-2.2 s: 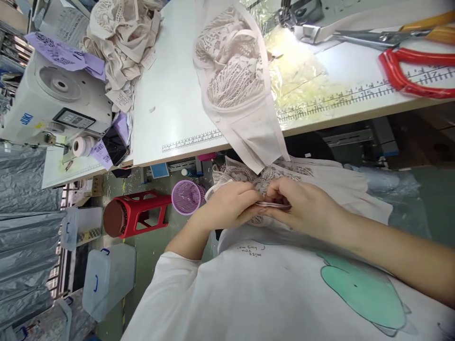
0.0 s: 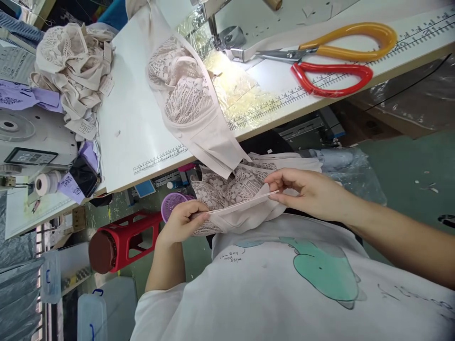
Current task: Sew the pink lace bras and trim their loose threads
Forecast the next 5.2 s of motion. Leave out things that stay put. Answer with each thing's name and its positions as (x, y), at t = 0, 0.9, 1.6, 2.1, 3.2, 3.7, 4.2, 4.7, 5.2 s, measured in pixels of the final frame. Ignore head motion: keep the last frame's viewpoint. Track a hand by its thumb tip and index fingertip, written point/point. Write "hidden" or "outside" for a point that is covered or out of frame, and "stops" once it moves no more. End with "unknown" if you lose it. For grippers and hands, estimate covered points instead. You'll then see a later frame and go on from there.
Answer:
pink lace bra: (231, 218) (232, 205) (233, 205) (225, 175) (215, 210) (181, 108) (190, 117) (191, 114) (188, 112)
left hand: (210, 214)/(208, 219) (216, 191)/(216, 194) (217, 199)/(220, 196) (202, 180)/(207, 181) (191, 210)/(199, 205) (174, 129)/(182, 137) (190, 142)/(195, 143) (188, 140)/(194, 141) (184, 138)/(192, 139)
right hand: (267, 194)/(265, 187) (262, 178)/(265, 173) (276, 174)/(278, 174) (278, 141)/(277, 140) unknown

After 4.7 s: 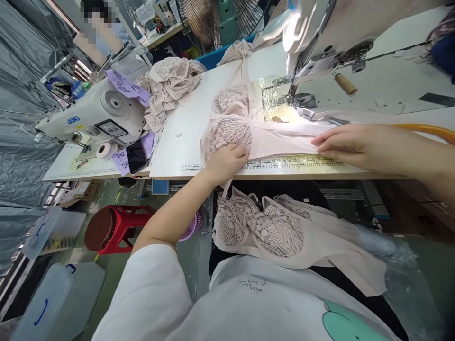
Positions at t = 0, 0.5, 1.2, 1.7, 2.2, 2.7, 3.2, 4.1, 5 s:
pink lace bra: (253, 138) (254, 136) (254, 136) (252, 136) (251, 137) (250, 139) (252, 140) (254, 135) (280, 250)
left hand: (241, 158)/(243, 160) (239, 155)/(244, 158) (242, 156)/(245, 156) (240, 156)/(244, 157) (241, 157)/(244, 158) (245, 159)/(244, 161) (240, 159)/(242, 162) (240, 155)/(244, 159) (261, 225)/(266, 231)
right hand: (319, 152)/(316, 156) (327, 146)/(319, 152) (319, 148)/(325, 151) (310, 148)/(316, 151) (319, 149)/(321, 151) (312, 152)/(319, 156) (302, 147)/(300, 152) (332, 141)/(325, 148) (338, 246)/(333, 257)

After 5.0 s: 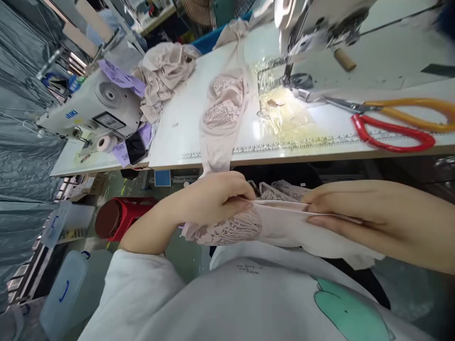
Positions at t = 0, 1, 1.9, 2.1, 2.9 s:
pink lace bra: (264, 224) (261, 222) (267, 226) (275, 228) (266, 230)
left hand: (248, 202)/(253, 208) (257, 214)/(261, 217) (268, 225)/(260, 228) (260, 222)/(259, 227) (246, 220)/(247, 227)
right hand: (316, 217)/(312, 228) (270, 212)/(280, 226) (272, 218)/(267, 225) (292, 220)/(280, 221) (313, 225)/(314, 232)

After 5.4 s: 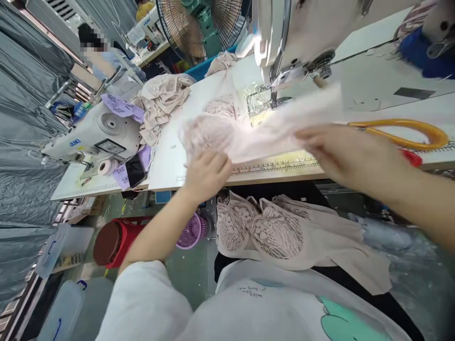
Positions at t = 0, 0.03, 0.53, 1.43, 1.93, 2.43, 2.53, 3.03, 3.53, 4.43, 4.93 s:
pink lace bra: (240, 137) (242, 148) (242, 159) (244, 158) (244, 158) stops
left hand: (227, 162)/(229, 165) (230, 167)/(233, 170) (232, 180)/(238, 179) (233, 182)/(239, 179) (234, 181)/(238, 180) (231, 180)/(237, 179) (231, 179)/(236, 179) (234, 178)/(240, 178) (236, 178)/(239, 178) (236, 178)/(239, 178) (226, 169)/(230, 167)
right hand: (311, 146)/(299, 147) (309, 156)/(296, 157) (309, 184)/(308, 181) (302, 175)/(297, 187) (297, 182)/(302, 179) (304, 182)/(310, 184) (302, 181)/(311, 181) (306, 186)/(301, 170) (301, 166)/(293, 162) (324, 160)/(311, 161) (267, 174)/(259, 178)

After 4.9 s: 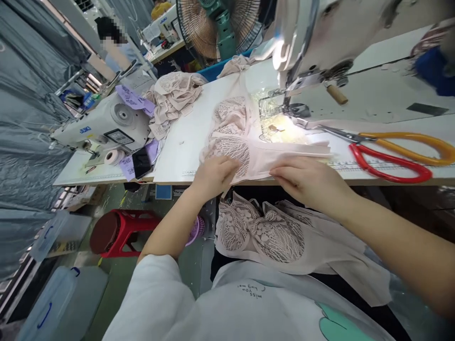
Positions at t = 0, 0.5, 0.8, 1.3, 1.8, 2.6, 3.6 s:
pink lace bra: (250, 157) (248, 161) (248, 161) (267, 183) (282, 201) (276, 208) (288, 189)
left hand: (235, 166)/(238, 166) (226, 148)/(223, 147) (217, 151)/(218, 154) (236, 187)/(232, 191) (257, 182)/(258, 176) (253, 164)/(255, 157) (257, 139)/(257, 144)
right hand: (276, 175)/(267, 179) (257, 179)/(255, 183) (260, 176)/(261, 183) (299, 185)/(294, 178) (310, 190)/(304, 185) (303, 198)/(291, 197) (341, 190)/(317, 199)

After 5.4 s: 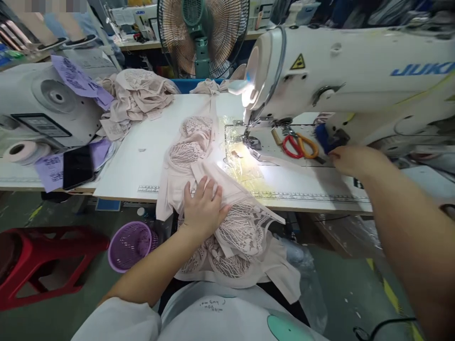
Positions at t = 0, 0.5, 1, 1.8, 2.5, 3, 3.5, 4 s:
pink lace bra: (231, 210) (234, 213) (234, 216) (229, 218) stops
small grey blade: (320, 160) (321, 165) (324, 177) (239, 175) (198, 175) (203, 176) (205, 176) (217, 182)
left hand: (229, 203)/(221, 188) (225, 210)/(240, 199) (226, 216)/(239, 199) (216, 194)/(213, 184) stops

